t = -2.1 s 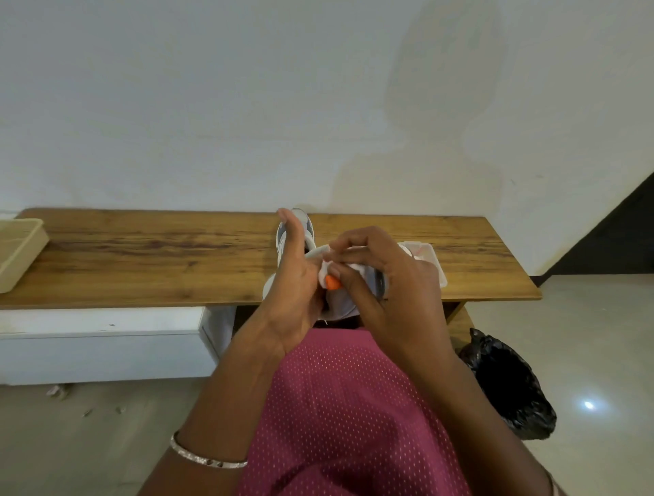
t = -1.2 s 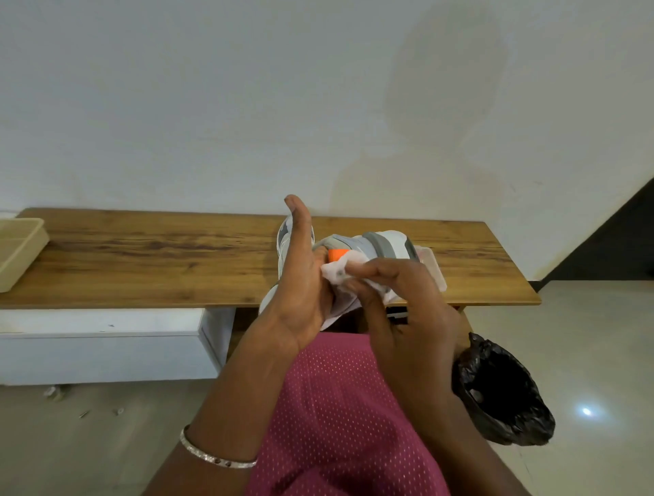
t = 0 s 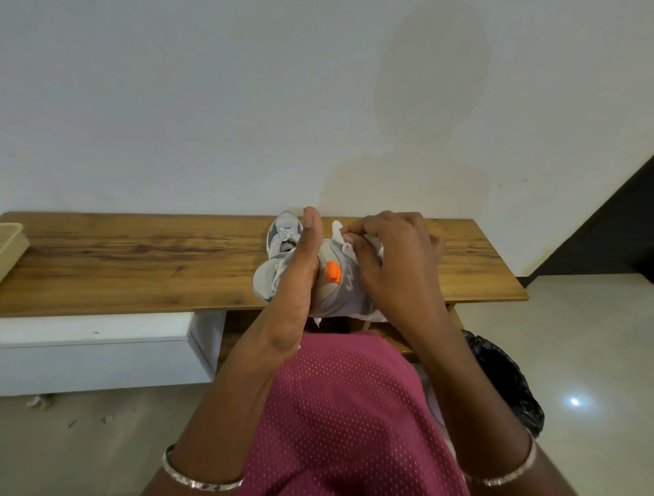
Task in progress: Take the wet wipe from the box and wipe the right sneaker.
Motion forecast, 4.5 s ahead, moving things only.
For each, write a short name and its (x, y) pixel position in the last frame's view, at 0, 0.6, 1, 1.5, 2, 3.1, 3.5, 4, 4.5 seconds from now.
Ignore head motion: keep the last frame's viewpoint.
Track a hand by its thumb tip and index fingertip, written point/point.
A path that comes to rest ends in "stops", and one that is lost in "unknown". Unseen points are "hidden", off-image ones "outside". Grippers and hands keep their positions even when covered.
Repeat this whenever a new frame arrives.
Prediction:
grey sneaker with orange heel loop: (327, 280) (324, 272) (331, 275) (321, 270) (335, 283) (328, 296) stops
white wet wipe: (344, 241) (344, 252) (371, 235) (359, 241) (360, 233) (323, 266) (314, 287) (338, 270) (343, 242)
left hand: (316, 214)/(348, 228) (309, 208)/(353, 229) (337, 225)/(364, 234) (319, 217)/(328, 221) (348, 248)/(346, 257) (315, 221)/(347, 251) (312, 217)/(350, 245) (316, 225)/(348, 241) (333, 230)/(341, 237)
right hand: (355, 232)/(344, 230) (357, 278)/(354, 254) (388, 232)/(373, 227) (376, 287)/(368, 243) (389, 254)/(365, 228) (333, 288)/(332, 265) (327, 306)/(325, 284) (348, 287)/(350, 269) (361, 262)/(359, 246)

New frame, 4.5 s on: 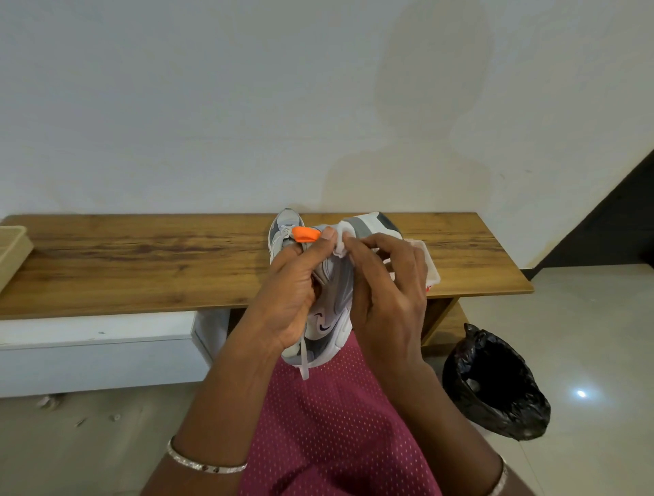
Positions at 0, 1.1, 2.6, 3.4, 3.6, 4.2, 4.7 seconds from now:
grey sneaker with orange heel loop: (331, 292) (337, 300) (338, 306) (323, 316) (327, 316) stops
white wet wipe: (343, 238) (376, 222) (361, 233) (353, 297) (359, 278) (363, 282) (334, 290)
left hand: (333, 226)/(342, 234) (335, 228)/(360, 243) (309, 223)/(339, 232) (296, 215)/(351, 235) (305, 215)/(358, 239) (310, 221)/(350, 232) (291, 215)/(335, 225)
right hand: (362, 258)/(360, 242) (388, 222)/(380, 214) (378, 242)/(368, 231) (338, 277)/(338, 268) (347, 264)/(346, 256) (349, 266)/(351, 254) (339, 301)/(343, 285)

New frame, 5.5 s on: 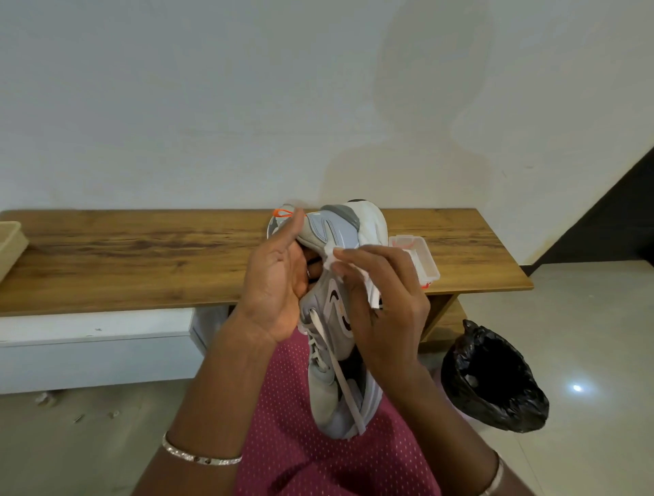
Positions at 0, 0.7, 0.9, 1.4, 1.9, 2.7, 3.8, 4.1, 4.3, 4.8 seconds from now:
white wet wipe: (335, 257) (331, 238) (328, 239) (345, 234) (330, 297) (343, 234) (388, 239) (388, 225) (379, 250) (359, 233)
left hand: (299, 211)/(335, 219) (303, 208)/(327, 216) (306, 210)/(326, 219) (322, 213)/(326, 225) (294, 217)/(314, 215) (301, 205)/(314, 223) (341, 241)/(353, 261) (347, 241)/(364, 253) (329, 235)/(343, 240) (309, 226)/(326, 233)
right hand: (345, 266)/(346, 255) (356, 241)/(348, 226) (353, 255)/(348, 238) (366, 236)/(360, 224) (346, 299)/(337, 289) (361, 246)/(362, 238) (396, 258)/(395, 245) (397, 220)/(390, 215) (379, 255)/(382, 241) (382, 242)/(376, 232)

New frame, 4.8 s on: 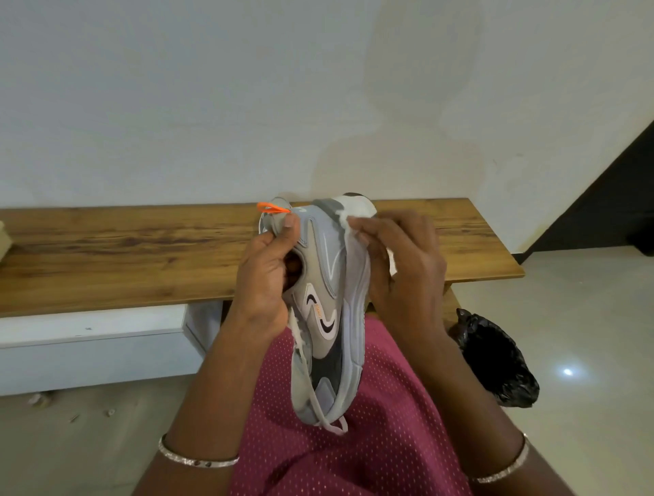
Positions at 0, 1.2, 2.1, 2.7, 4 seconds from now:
grey sneaker with orange heel loop: (325, 307) (322, 299) (315, 290) (326, 296) (379, 248)
white wet wipe: (349, 224) (339, 234) (302, 265) (332, 247) (452, 218)
left hand: (298, 217)/(316, 225) (283, 213)/(298, 220) (281, 210)/(307, 213) (278, 213)/(300, 213) (417, 211)/(406, 213)
right hand: (372, 233)/(366, 222) (359, 234)/(353, 228) (321, 262)/(317, 255) (347, 247)/(342, 244) (461, 223)/(460, 212)

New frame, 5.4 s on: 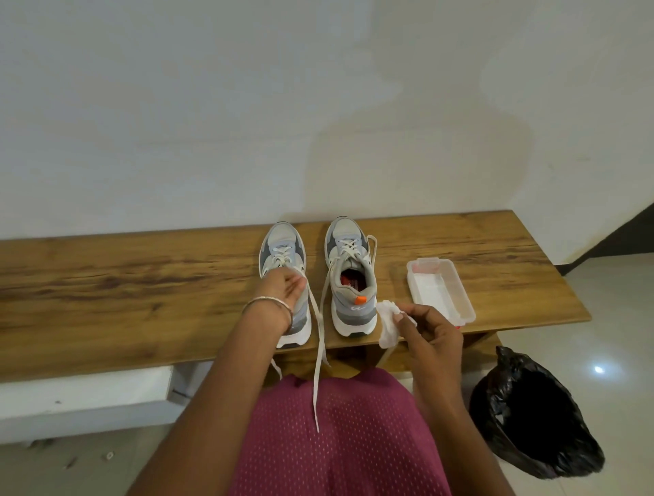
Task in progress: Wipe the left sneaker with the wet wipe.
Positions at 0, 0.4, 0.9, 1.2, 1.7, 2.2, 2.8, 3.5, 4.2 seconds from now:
grey sneaker with orange heel loop: (284, 283) (284, 285) (283, 281) (288, 284) (296, 330) (331, 444) outside outside outside
white wet wipe: (389, 322) (372, 331) (364, 336) (364, 341) (382, 356) (350, 445) outside outside outside
left hand: (298, 271)/(300, 271) (291, 258)/(292, 260) (293, 258)/(296, 261) (299, 285)/(310, 275) (290, 349)/(313, 316) (288, 437)/(337, 384) outside/(350, 465) outside/(330, 492) outside/(317, 487)
right hand: (398, 316)/(398, 306) (379, 323)/(378, 311) (370, 329)/(370, 317) (373, 333)/(373, 320) (402, 360)/(399, 333) (378, 474)/(378, 435) outside outside outside

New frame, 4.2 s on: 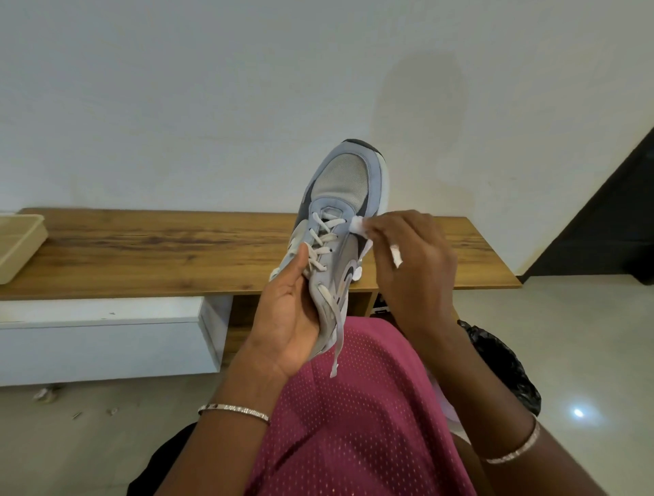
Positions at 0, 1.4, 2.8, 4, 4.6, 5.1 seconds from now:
grey sneaker with orange heel loop: (335, 237) (318, 248) (345, 239) (342, 242) (337, 243) (328, 243)
white wet wipe: (360, 227) (331, 291) (381, 256) (342, 254) (339, 259) (330, 270)
left hand: (306, 249)/(332, 241) (279, 248)/(319, 239) (312, 245)/(345, 238) (326, 256)/(345, 247) (318, 250)/(331, 245) (303, 248)/(321, 243)
right hand: (375, 232)/(371, 223) (346, 301)/(340, 297) (386, 245)/(380, 242) (356, 272)/(352, 261) (354, 273)/(350, 264) (350, 275)/(342, 258)

